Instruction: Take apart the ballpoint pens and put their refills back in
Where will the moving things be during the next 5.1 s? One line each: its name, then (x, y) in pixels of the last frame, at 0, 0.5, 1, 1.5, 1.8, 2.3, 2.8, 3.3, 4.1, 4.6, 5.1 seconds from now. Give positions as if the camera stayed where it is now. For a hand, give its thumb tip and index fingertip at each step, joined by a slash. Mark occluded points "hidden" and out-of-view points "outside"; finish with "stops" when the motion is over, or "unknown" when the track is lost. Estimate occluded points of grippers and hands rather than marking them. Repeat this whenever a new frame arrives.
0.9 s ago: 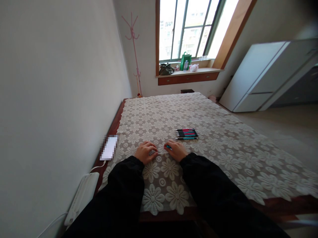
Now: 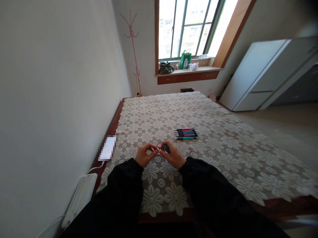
teal pen barrel: (166, 149) (165, 159) (160, 175) (168, 153) (168, 153) (166, 153) (164, 153) (164, 153) (171, 145) stops
black pen tip section: hidden (148, 148) (147, 147) (152, 153) (152, 153) (149, 152) (148, 151) (149, 152) (151, 154) hidden hidden
thin white pen refill: hidden (159, 154) (159, 154) hidden hidden hidden hidden hidden (163, 153) (163, 151) (159, 144)
left hand: (159, 151)/(157, 151) (155, 149)/(154, 149) (153, 147)/(153, 147) (162, 155)/(162, 153) (162, 154)/(161, 153) (159, 151)/(157, 149) (159, 151)/(158, 149) (161, 154)/(160, 152) (158, 156)/(157, 154) (156, 152)/(156, 152) (152, 148)/(153, 147)
right hand: (160, 152)/(162, 149) (159, 165)/(158, 162) (159, 178)/(157, 178) (164, 152)/(163, 152) (163, 153)/(162, 152) (161, 154)/(161, 151) (162, 155)/(161, 153) (160, 155)/(160, 153) (173, 140)/(173, 137) (174, 142)/(174, 139) (170, 145)/(166, 145)

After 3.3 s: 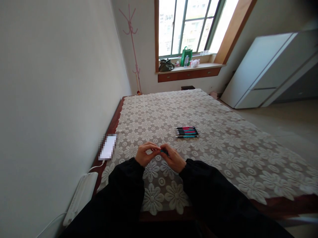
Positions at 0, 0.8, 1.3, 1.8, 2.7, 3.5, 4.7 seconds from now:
teal pen barrel: (164, 151) (172, 144) (173, 144) (172, 143) (164, 151) (164, 152) (166, 150)
thin white pen refill: hidden (163, 152) (163, 149) (159, 143) (159, 150) hidden hidden
left hand: (161, 152)/(160, 151) (158, 155)/(158, 153) (157, 151)/(156, 151) (152, 146)/(153, 146) (158, 152)/(159, 152) (160, 153)/(159, 143) (153, 151)/(155, 149)
right hand: (160, 153)/(160, 152) (173, 139)/(173, 136) (174, 141)/(174, 137) (171, 143)/(167, 143) (164, 152)/(162, 152) (162, 153)/(160, 153) (165, 150)/(163, 151)

